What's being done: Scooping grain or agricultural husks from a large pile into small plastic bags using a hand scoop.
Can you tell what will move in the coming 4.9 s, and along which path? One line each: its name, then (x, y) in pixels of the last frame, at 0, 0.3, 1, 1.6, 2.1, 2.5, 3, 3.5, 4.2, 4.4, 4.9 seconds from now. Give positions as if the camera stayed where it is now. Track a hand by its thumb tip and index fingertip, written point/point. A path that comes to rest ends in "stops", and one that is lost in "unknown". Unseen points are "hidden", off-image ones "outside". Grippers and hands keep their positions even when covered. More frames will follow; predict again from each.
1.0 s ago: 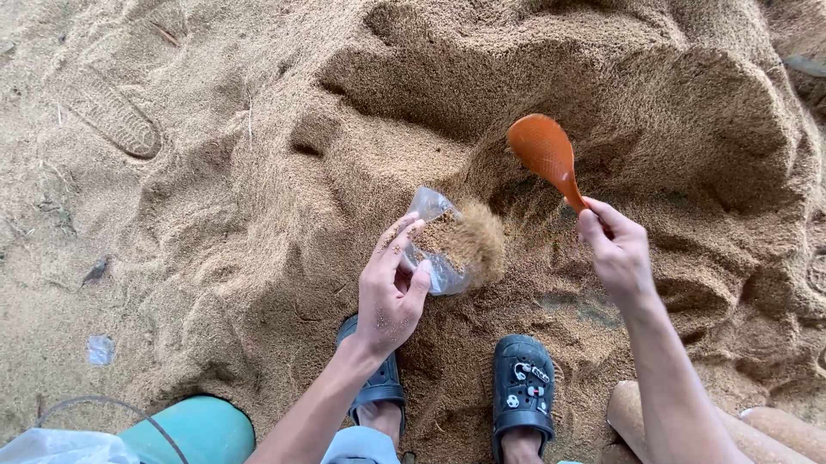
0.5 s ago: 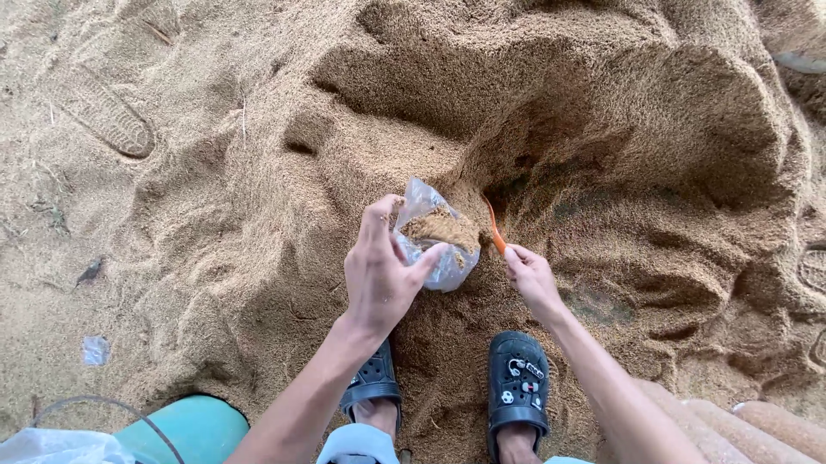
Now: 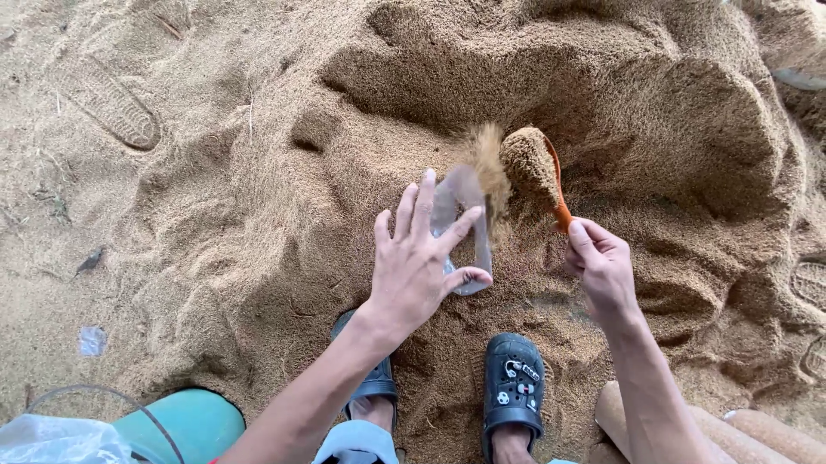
orange plastic scoop: (547, 179) (552, 182) (565, 161) (508, 211) (522, 197) (525, 186) (507, 198) (478, 218) (504, 260) (512, 232) (503, 203)
small clear plastic bag of husks: (462, 232) (464, 231) (445, 236) (457, 240) (454, 243) (451, 240) (447, 242) (448, 254) (450, 235) (447, 236) (448, 243)
left hand: (493, 279)/(476, 210) (489, 259)/(473, 203) (407, 228)/(407, 212) (405, 239)/(407, 216) (410, 235)/(410, 217) (415, 234)/(413, 217) (414, 234)/(414, 216) (416, 234)/(416, 217) (415, 243)/(415, 225) stops
right hand: (575, 226)/(553, 221) (593, 233)/(568, 230) (586, 215)/(576, 201) (530, 238)/(517, 242) (571, 236)/(561, 221) (531, 230)/(526, 210) (540, 231)/(522, 238) (537, 250)/(529, 240) (514, 284)/(506, 283) (532, 257)/(521, 270) (546, 237)/(542, 230)

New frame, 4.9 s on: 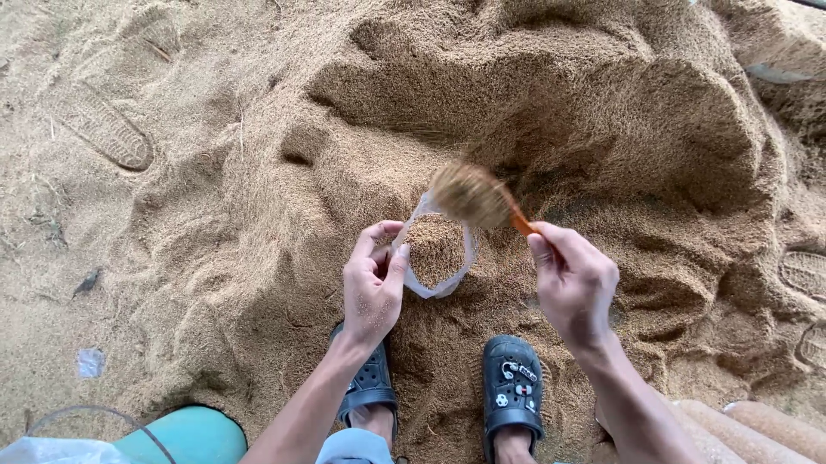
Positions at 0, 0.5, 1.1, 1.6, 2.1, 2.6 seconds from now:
orange plastic scoop: (490, 205) (619, 169) (477, 233) (518, 166) (486, 200) (512, 178)
left hand: (406, 248)/(407, 228) (397, 253)/(396, 232) (397, 249)/(400, 227) (399, 242)/(394, 233) (482, 295)/(469, 259) (398, 221)/(391, 200)
right hand: (534, 236)/(530, 230) (610, 220)/(617, 196) (493, 260)/(484, 256) (556, 195)/(541, 203) (533, 225)/(528, 224) (554, 216)/(548, 204)

